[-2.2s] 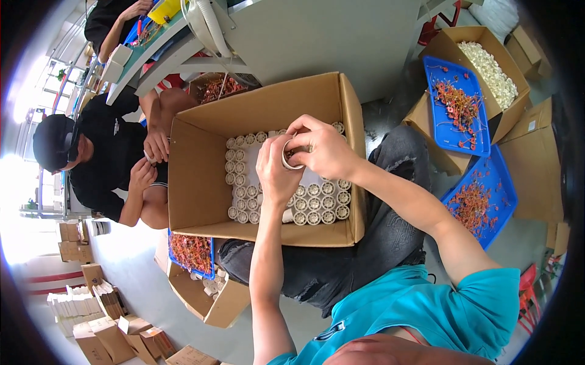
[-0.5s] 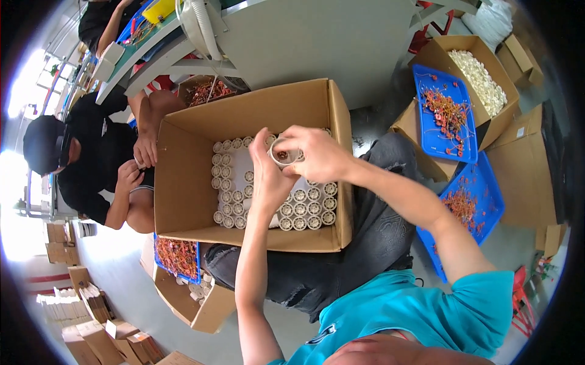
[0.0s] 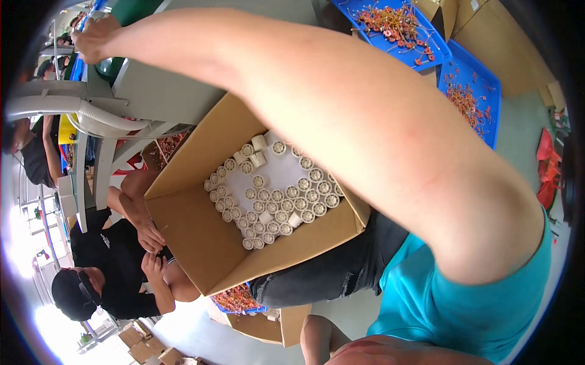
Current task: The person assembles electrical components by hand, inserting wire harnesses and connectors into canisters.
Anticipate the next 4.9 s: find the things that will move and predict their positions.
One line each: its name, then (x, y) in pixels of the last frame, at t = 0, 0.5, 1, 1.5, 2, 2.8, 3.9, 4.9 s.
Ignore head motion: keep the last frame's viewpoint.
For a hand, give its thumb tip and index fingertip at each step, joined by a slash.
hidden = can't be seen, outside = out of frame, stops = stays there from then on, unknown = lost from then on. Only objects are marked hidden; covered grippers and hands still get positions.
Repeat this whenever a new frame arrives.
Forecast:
white plastic canister: hidden hidden hidden hidden (235, 149) (229, 191) (236, 192) (250, 190)
orange wire harness with connector: hidden hidden hidden hidden (335, 27) (240, 167) (226, 160) (248, 197)
left hand: (198, 300)/(180, 293) (188, 291)/(178, 279) (256, 168)/(244, 166) (269, 165)/(252, 163) (242, 150)/(230, 147) (216, 208)/(223, 185) (244, 184)/(219, 187) (260, 183)/(236, 183)

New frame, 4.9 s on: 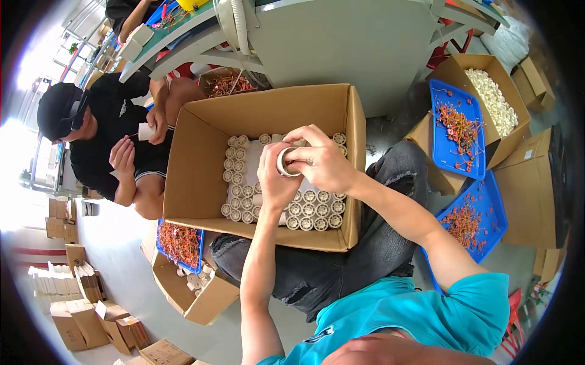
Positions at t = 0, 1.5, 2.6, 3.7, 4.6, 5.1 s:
white plastic canister: (290, 162) (280, 165) outside outside outside hidden
white plastic canister: hidden hidden hidden hidden (306, 161) (261, 161)
orange wire harness with connector: hidden hidden hidden hidden (479, 119) (279, 141)
left hand: (302, 162)/(289, 146) (294, 166)/(282, 150) (284, 189)/(277, 172) (266, 177)/(252, 170) (312, 163)/(315, 145) (282, 168)/(275, 150)
right hand: (293, 166)/(287, 158) (283, 165)/(283, 163) outside (441, 140)/(447, 134) (478, 123)/(479, 114) (286, 145)/(277, 135)

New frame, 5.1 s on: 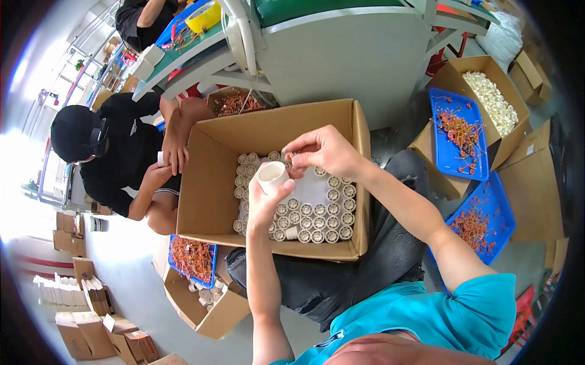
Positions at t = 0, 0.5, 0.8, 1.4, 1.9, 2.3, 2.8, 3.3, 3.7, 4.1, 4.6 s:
white plastic canister: (272, 177) (276, 183) (297, 184) (269, 182) (271, 184) (290, 180) (300, 182) (299, 181) (299, 182) (299, 184) (291, 188)
orange wire harness with connector: (289, 158) (296, 163) (302, 149) (287, 176) (289, 182) (292, 179) (299, 179) stops
left hand: (293, 183)/(286, 167) (298, 181)/(276, 168) (312, 183)/(295, 165) (287, 169)/(261, 163) (290, 170)/(263, 166) (297, 180)/(288, 160) (308, 182)/(298, 164) (312, 182)/(299, 164) (310, 181)/(298, 164) (314, 185)/(302, 167) (303, 181)/(291, 168)
right hand: (296, 162)/(287, 153) (309, 162)/(301, 153) (319, 142)/(313, 135) (306, 171)/(305, 160) (304, 173)/(304, 173) (299, 183)/(297, 172) (305, 185)/(299, 176) (304, 182)/(300, 172) (305, 182)/(299, 172) (307, 181)/(300, 180) (298, 184)/(292, 179)

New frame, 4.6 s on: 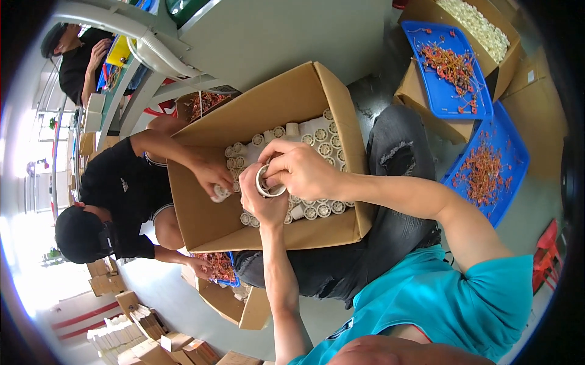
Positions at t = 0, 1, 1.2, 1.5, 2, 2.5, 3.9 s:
white plastic canister: (271, 181) (270, 171) (246, 101) hidden hidden hidden outside
orange wire harness with connector: (273, 175) (269, 174) (240, 92) hidden hidden hidden hidden
left hand: (280, 171)/(260, 163) (287, 169)/(248, 154) (296, 209)/(260, 182) (331, 331)/(367, 298) outside outside (286, 182)/(281, 171)
right hand: (272, 179)/(266, 175) (275, 181)/(265, 166) (239, 111)/(231, 87) outside outside (454, 113)/(460, 83) (492, 95)/(488, 87)

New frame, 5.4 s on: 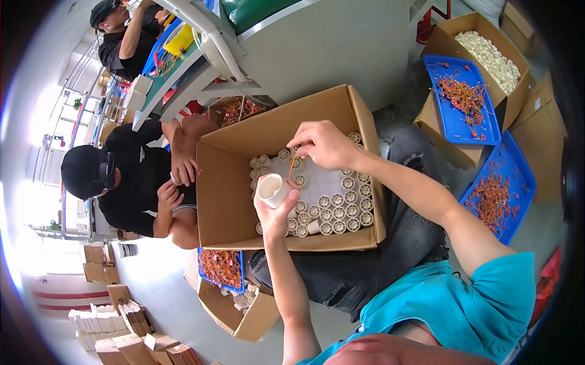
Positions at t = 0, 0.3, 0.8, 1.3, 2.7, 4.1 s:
white plastic canister: (272, 190) (271, 184) (277, 184) (300, 179) (301, 185) hidden
orange wire harness with connector: (292, 164) (289, 152) (290, 176) (299, 182) hidden hidden
left hand: (299, 189)/(282, 179) (289, 179)/(264, 171) (291, 177)/(265, 171) (305, 182)/(292, 168) (308, 185)/(292, 172) (314, 188)/(295, 179)
right hand: (300, 153)/(290, 147) (310, 142)/(301, 136) (306, 170)/(297, 163) (301, 185)/(294, 179) (303, 190)/(297, 187) outside

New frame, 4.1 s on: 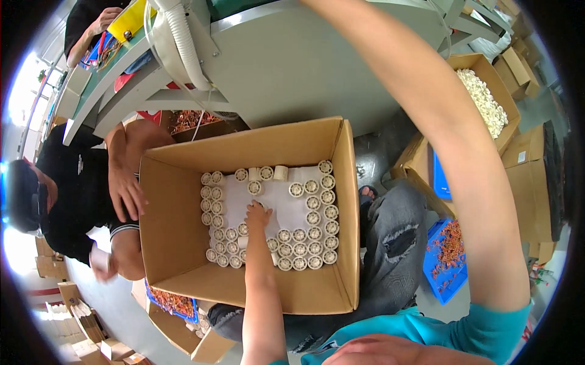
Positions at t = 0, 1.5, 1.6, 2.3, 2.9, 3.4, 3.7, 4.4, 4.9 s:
white plastic canister: hidden (292, 227) (294, 227) (296, 233) (300, 236) (300, 236) (300, 236) (306, 240) (294, 255)
orange wire harness with connector: hidden hidden hidden hidden hidden hidden (461, 166) (456, 149) (306, 211)
left hand: (273, 211)/(252, 200) (297, 234)/(297, 208) (301, 233)/(300, 208) (313, 241)/(311, 216) (313, 243)/(309, 215) unknown
right hand: outside (460, 181)/(457, 176) (460, 182)/(458, 178) (469, 126)/(466, 112) (445, 162)/(442, 151) (453, 185)/(452, 176) (462, 174)/(463, 169) (461, 159)/(462, 148) (324, 211)/(311, 193)

